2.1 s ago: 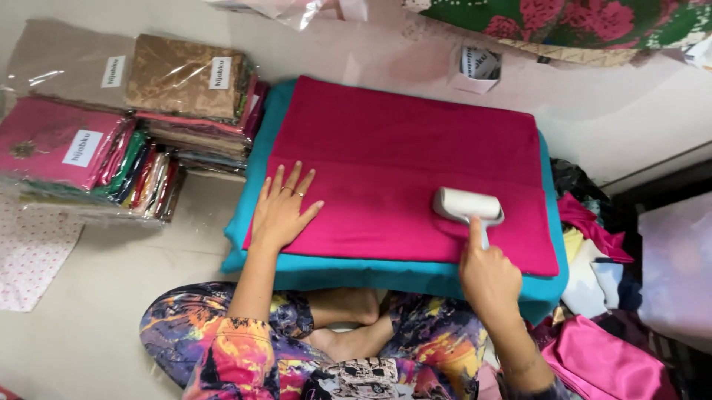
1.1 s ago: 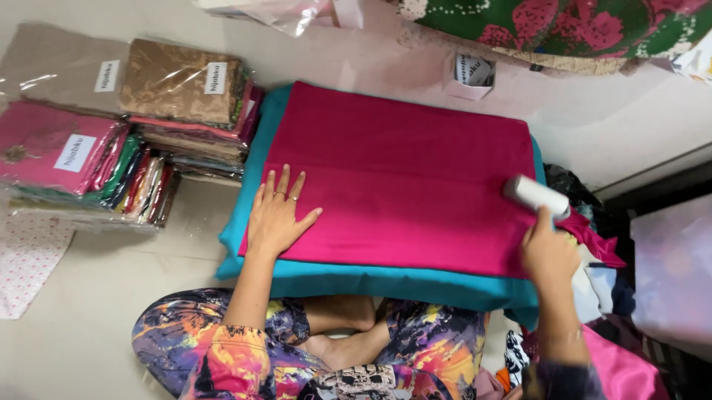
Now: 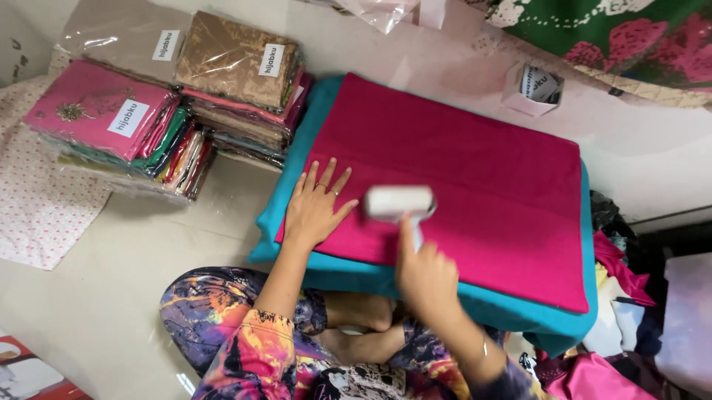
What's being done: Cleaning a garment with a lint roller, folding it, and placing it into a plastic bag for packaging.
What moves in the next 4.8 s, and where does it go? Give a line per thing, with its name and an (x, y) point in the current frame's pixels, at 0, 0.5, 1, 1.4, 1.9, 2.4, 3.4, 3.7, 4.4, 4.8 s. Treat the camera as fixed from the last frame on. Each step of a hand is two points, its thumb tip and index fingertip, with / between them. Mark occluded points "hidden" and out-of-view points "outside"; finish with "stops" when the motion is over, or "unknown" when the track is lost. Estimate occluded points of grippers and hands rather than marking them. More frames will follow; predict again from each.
magenta beaded hijab: (443, 189) (443, 189) (443, 189) (448, 190) (451, 187) (449, 186) (466, 226) (461, 236) (457, 230) (491, 249)
white lint roller with gray handle: (402, 209) (510, 240) outside outside outside stops
left hand: (353, 201)/(346, 169) (359, 208)/(344, 167) (348, 169)/(334, 143) (337, 132)/(315, 121) (358, 77)/(348, 78) (355, 73)/(355, 62) (299, 220)/(311, 210) (303, 238)/(312, 231) (301, 240)/(305, 232) (293, 165)/(301, 155)
right hand: (411, 253)/(411, 215) (504, 279)/(521, 247) outside outside (571, 164)/(585, 165) (566, 147)/(574, 149) (611, 281)/(616, 271) (581, 301)/(582, 284) (576, 306)/(574, 295) outside/(703, 258)

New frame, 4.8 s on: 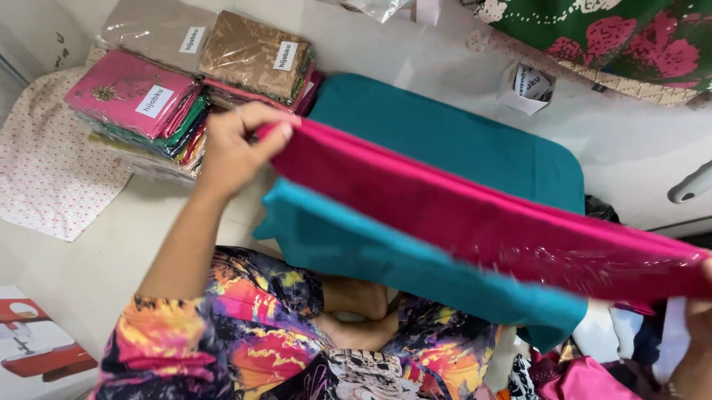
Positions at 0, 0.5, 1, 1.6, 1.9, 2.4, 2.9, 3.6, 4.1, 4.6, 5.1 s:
magenta beaded hijab: (467, 228) (432, 199) (439, 186) (429, 193) stops
white lint roller with gray handle: (696, 181) (696, 181) (696, 181) (696, 181) (564, 186) (351, 193) (340, 190) (405, 187) (483, 174) (551, 215) (459, 178)
left hand: (288, 137)/(296, 128) (315, 129)/(318, 122) (406, 196)/(405, 165) (317, 160)/(310, 136) (299, 154)/(296, 142) (309, 148)/(305, 127) (327, 174)/(318, 132) (349, 175)/(338, 144) (349, 176)/(339, 144) (348, 179)/(337, 146) (398, 191)/(395, 164)
right hand: (693, 265)/(682, 260) (577, 196)/(576, 195) (413, 216)/(423, 180) (694, 205)/(687, 196) (678, 175)/(682, 178) (376, 243)/(369, 205) (347, 233)/(349, 196) (411, 222)/(415, 197) (482, 208)/(489, 199) (556, 240)/(568, 228) (463, 221)/(468, 196)

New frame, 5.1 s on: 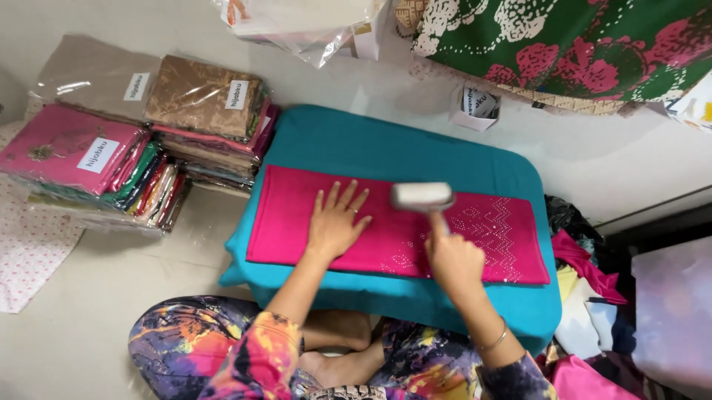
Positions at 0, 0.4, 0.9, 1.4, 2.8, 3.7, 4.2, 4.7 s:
magenta beaded hijab: (398, 227) (398, 227) (398, 227) (398, 227) (399, 221) (433, 215) (411, 230) (411, 227)
white lint roller with gray handle: (424, 201) (417, 219) (343, 218) (387, 203) (667, 165) stops
left hand: (368, 217)/(363, 190) (320, 196)/(312, 172) (314, 193)/(313, 171) (319, 195)/(314, 171) (321, 262)/(328, 230) (258, 131)/(250, 125) (393, 266)/(397, 228) (433, 263)/(437, 228)
right hand: (432, 242)/(435, 216) (437, 260)/(435, 232) (374, 264)/(372, 229) (416, 239)/(417, 213) (592, 224)/(608, 209) (616, 210)/(617, 203) (537, 262)/(543, 255) (544, 272)/(538, 263)

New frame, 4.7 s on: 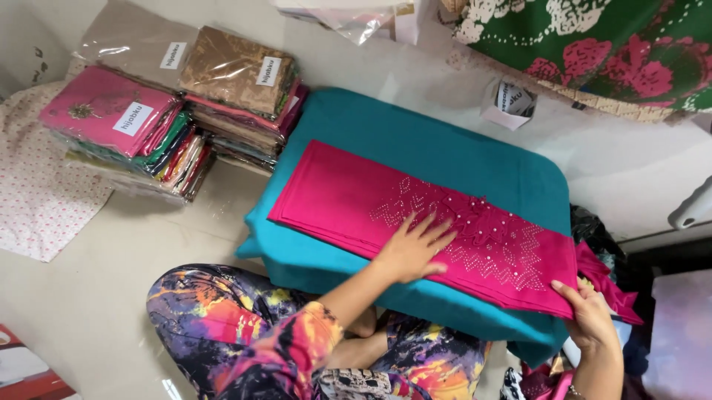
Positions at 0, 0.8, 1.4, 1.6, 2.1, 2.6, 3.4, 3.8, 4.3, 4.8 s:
magenta beaded hijab: (427, 226) (369, 197) (365, 198) (355, 194) (350, 188) (357, 204) (406, 102) (383, 242) (381, 255) (383, 243)
left hand: (447, 264)/(454, 230) (322, 175)/(327, 173) (317, 179)/(307, 153) (385, 262)/(384, 199) (386, 233)/(396, 212) (371, 274)/(378, 230) (349, 110)/(363, 92) (342, 260)/(356, 253) (334, 282)/(359, 269) (346, 210)/(328, 184)
right hand: (559, 284)/(554, 275) (431, 217)/(428, 185) (418, 227)/(436, 205) (415, 226)/(433, 197) (425, 210)/(419, 177) (427, 198)/(420, 189) (495, 80)/(497, 63) (453, 274)/(452, 270) (435, 274)/(415, 262) (398, 205)/(412, 195)

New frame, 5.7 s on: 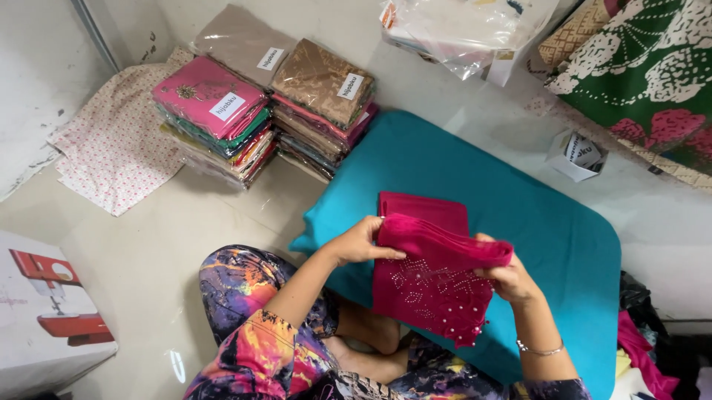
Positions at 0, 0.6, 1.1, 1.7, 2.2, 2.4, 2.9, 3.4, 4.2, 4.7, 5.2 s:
magenta beaded hijab: (434, 264) (430, 270) (430, 269) (431, 275) (434, 263) (431, 243) (431, 232) (430, 229) (428, 224) (433, 241) (426, 275)
left hand: (405, 257)/(408, 237) (399, 222)/(386, 210) (381, 307)/(361, 291) (386, 340)/(397, 311) (395, 289)/(397, 276) (397, 235)/(400, 230) (398, 217)/(390, 205) (394, 214)/(385, 205) (414, 212)/(411, 184) (428, 220)/(426, 209) (417, 278)/(424, 243)
right hand: (478, 265)/(479, 248) (468, 252)/(483, 234) (471, 367)/(484, 324) (479, 346)/(476, 331) (479, 319)/(472, 298) (486, 261)/(478, 266) (465, 219)/(470, 219) (470, 219)/(473, 227) (457, 209)/(477, 198) (466, 233)/(485, 214) (480, 353)/(467, 337)

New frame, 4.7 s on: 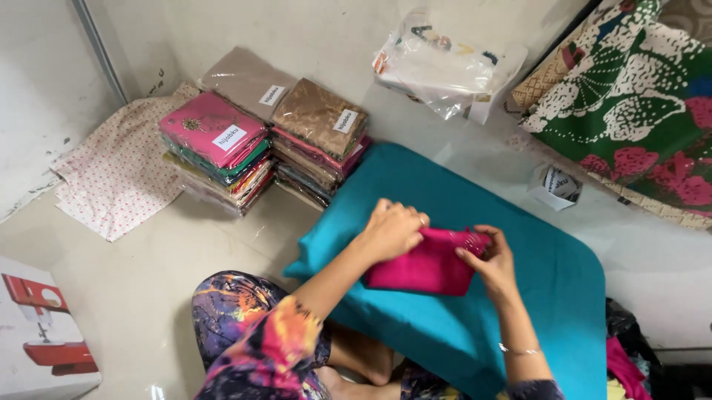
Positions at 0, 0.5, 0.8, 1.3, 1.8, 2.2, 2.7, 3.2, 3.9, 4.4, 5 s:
magenta beaded hijab: (425, 261) (419, 294) (420, 296) (423, 290) (418, 292) (419, 293) (423, 293) (420, 292) (419, 252) (419, 251) (411, 256)
left hand: (420, 240)/(417, 230) (409, 297)/(416, 263) (403, 290)/(406, 254) (384, 319)/(364, 297) (376, 322)/(365, 306) (383, 326)/(383, 307) (376, 334)/(392, 313) (385, 326)/(401, 321) (405, 251)/(382, 244) (399, 243)/(387, 210) (403, 246)/(393, 220)
right hand: (456, 254)/(473, 235) (472, 373)/(459, 356) (473, 330)/(474, 308) (477, 272)/(480, 251) (450, 262)/(464, 250) (446, 254)/(458, 248) (453, 251)/(469, 235) (480, 329)/(460, 309) (463, 249)/(459, 256) (460, 261)/(474, 237) (417, 240)/(420, 221)

